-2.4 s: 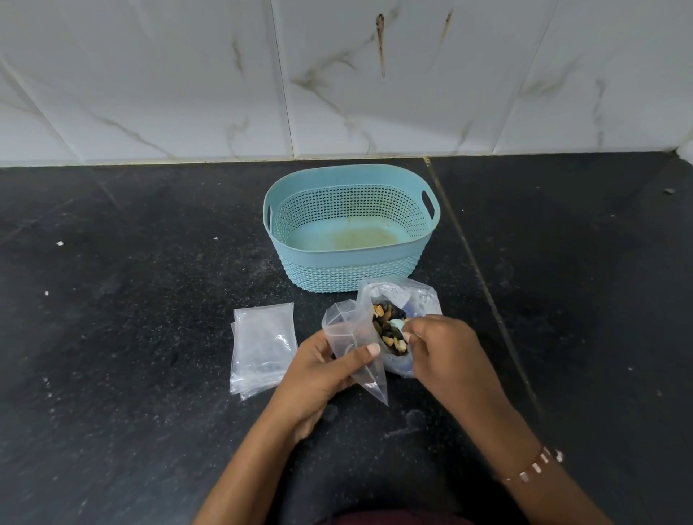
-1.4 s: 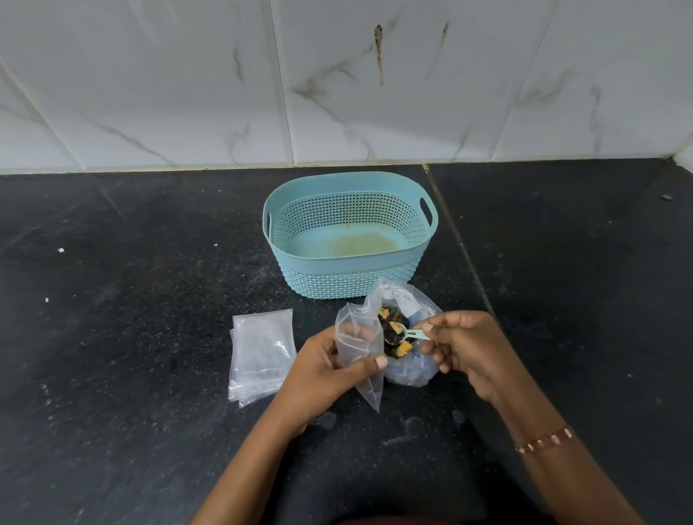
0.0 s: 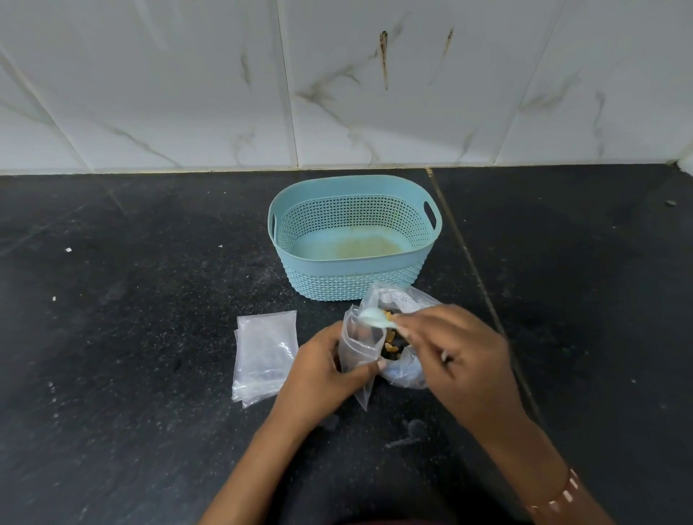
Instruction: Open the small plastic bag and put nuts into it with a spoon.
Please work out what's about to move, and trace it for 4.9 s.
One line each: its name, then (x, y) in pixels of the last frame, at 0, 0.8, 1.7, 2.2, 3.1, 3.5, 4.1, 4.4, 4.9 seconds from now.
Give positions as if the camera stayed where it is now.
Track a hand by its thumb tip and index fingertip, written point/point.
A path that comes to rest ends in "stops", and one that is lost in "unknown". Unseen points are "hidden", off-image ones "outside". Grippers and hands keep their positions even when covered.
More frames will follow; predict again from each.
small clear zip bag: (361, 351) (359, 346) (374, 376) (379, 381) (380, 363) (382, 358) (375, 350) (375, 350) (363, 342)
small light-blue plastic spoon: (387, 322) hidden hidden (413, 341) stops
left hand: (383, 362)/(379, 339) (385, 368)/(375, 333) (372, 358)/(372, 349) (371, 363)/(374, 353) (352, 343)/(350, 349) (360, 332)/(352, 338) (353, 326)/(351, 327) (352, 324)/(354, 324) (347, 315)/(346, 314)
right hand: (413, 321)/(395, 312) (381, 342)/(383, 347) (410, 348)/(407, 355) (395, 354)/(390, 357) (386, 341)/(388, 346) (377, 336)/(376, 338) (369, 323)/(369, 328) (370, 320)/(371, 328) (374, 328)/(374, 327)

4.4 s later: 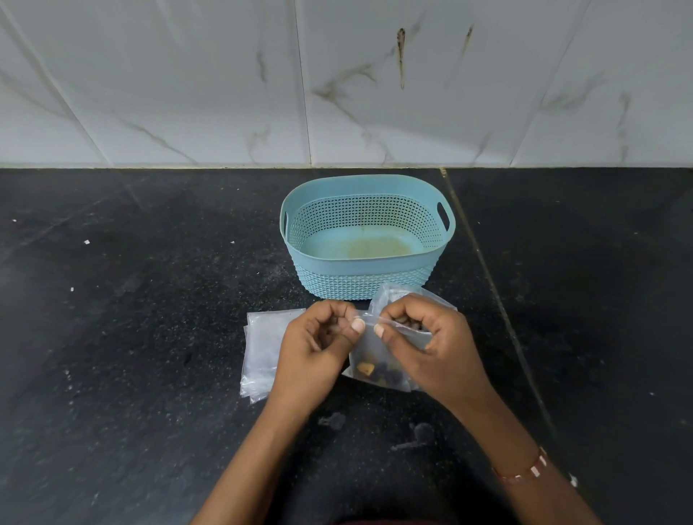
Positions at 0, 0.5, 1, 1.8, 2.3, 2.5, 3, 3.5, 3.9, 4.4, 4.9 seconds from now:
small clear zip bag: (384, 352) (373, 344) (374, 340) (402, 349) (446, 368) (460, 373) (483, 381) (485, 379) (498, 381) (526, 390) (528, 401)
left hand: (362, 325)/(364, 325) (356, 315)/(356, 315) (374, 326)/(374, 320) (410, 334)/(400, 336) (439, 341)/(424, 333) (448, 348)/(441, 340) (459, 346)/(453, 345) (461, 338)/(462, 344) (485, 345)/(494, 347) (511, 346)/(526, 357) (494, 362)/(509, 337)
right hand: (380, 322)/(381, 330) (383, 329)/(384, 329) (393, 325)/(395, 321) (419, 331)/(423, 334) (468, 344)/(470, 348) (472, 355)/(468, 355) (504, 355)/(495, 360) (486, 349)/(483, 356) (498, 352)/(496, 355) (543, 364)/(548, 379) (551, 374)/(549, 375)

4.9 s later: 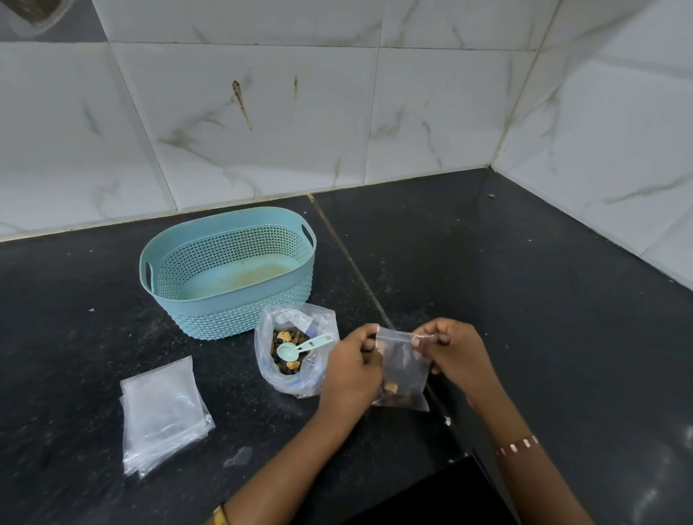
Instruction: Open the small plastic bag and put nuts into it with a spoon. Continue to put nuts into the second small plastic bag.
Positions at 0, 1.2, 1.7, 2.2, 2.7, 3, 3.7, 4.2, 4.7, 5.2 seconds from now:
small clear zip bag: (163, 411) (163, 411) (158, 407) (187, 372) (213, 371) (236, 361) (249, 350) (260, 347) (255, 351) (253, 352)
left hand: (371, 347)/(379, 323) (153, 421)/(171, 392) (161, 421)/(169, 422) (182, 380)/(190, 381) (227, 363)/(234, 371) (243, 357)/(242, 366) (248, 351)/(261, 354) (242, 357)/(236, 357) (233, 364)/(236, 352) (236, 370)/(241, 347)
right hand: (416, 343)/(413, 344) (188, 415)/(177, 402) (193, 395)/(194, 403) (181, 364)/(191, 361) (228, 371)/(214, 368) (264, 355)/(260, 362) (271, 349)/(273, 357) (285, 338)/(282, 345) (280, 344)/(274, 340) (274, 339)/(267, 341)

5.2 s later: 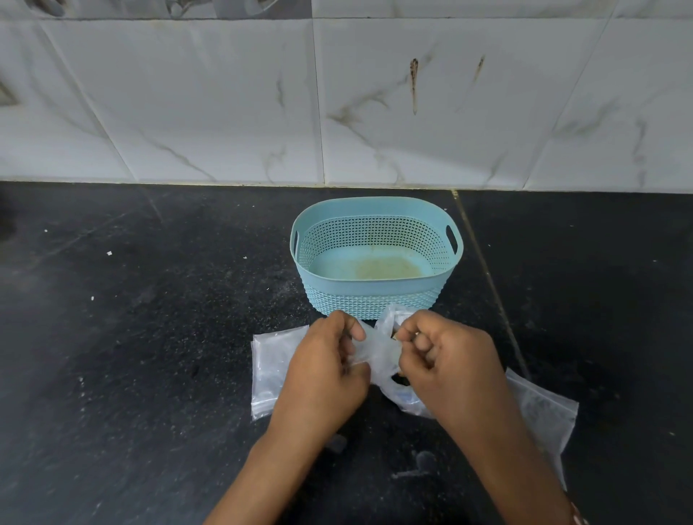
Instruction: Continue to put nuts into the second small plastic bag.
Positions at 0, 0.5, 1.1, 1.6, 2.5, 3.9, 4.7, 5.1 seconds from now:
small clear zip bag: (376, 353) (378, 362) (365, 372) (373, 386) (384, 395) (389, 370) (370, 370) (383, 373)
small light-blue plastic spoon: hidden hidden (417, 357) (424, 345) (416, 346) (434, 364) (423, 364) (428, 366)
left hand: (353, 363)/(366, 344) (407, 400)/(391, 322) (392, 411)/(379, 346) (398, 417)/(394, 362) (403, 412)/(409, 376) (406, 378)/(409, 352) (389, 369)/(385, 373) (402, 378)/(403, 371)
right hand: (401, 347)/(393, 348) (399, 341)/(392, 346) (424, 350)/(421, 333) (432, 363)/(434, 360) (419, 351)/(419, 347) (441, 355)/(433, 364) (433, 355)/(426, 363) (433, 359)/(422, 363)

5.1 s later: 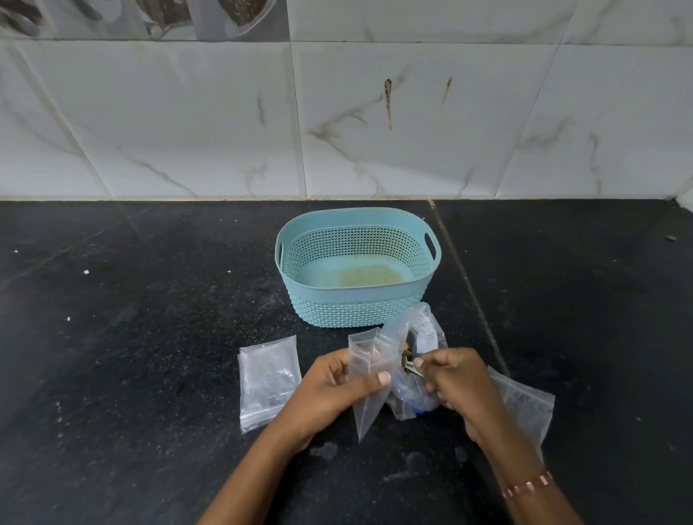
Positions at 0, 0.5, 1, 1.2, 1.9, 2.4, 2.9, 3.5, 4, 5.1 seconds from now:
small light-blue plastic spoon: (414, 368) (416, 357) (404, 344) (372, 352) (426, 345) (408, 355) (414, 366) (412, 365) (409, 367) (375, 346)
left hand: (389, 380)/(390, 374) (378, 388)/(376, 365) (382, 387)/(374, 351) (381, 386)/(373, 354) (377, 390)/(377, 367) (384, 388)/(387, 366) (375, 378)/(384, 364) (384, 378)/(390, 363) (387, 381)/(390, 357) (379, 386)/(372, 359)
right hand: (418, 362)/(407, 366) (425, 357)/(418, 356) (406, 344)/(398, 345) (387, 352)/(378, 352) (425, 354)/(423, 348) (418, 400)/(413, 386) (416, 354)/(410, 354) (413, 361)/(406, 365) (412, 362)/(404, 365) (390, 353)/(377, 343)

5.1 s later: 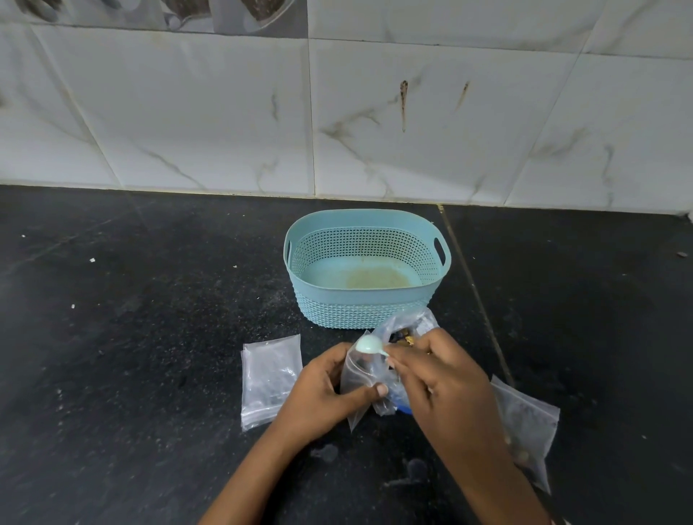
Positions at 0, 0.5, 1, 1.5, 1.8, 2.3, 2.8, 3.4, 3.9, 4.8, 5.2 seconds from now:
small light-blue plastic spoon: (382, 350) (399, 349) (427, 349) (413, 336) (406, 347) (410, 352) (409, 358) (416, 367) (418, 368) (429, 345) (373, 351)
right hand: (398, 358)/(384, 347) (413, 352)/(402, 342) (442, 355)/(433, 343) (435, 384)/(424, 356) (427, 400)/(417, 373) (421, 353)/(411, 352) (424, 352)/(416, 355) (426, 362)/(412, 367) (425, 368)/(414, 368) (442, 348)/(431, 344) (398, 360)/(383, 349)

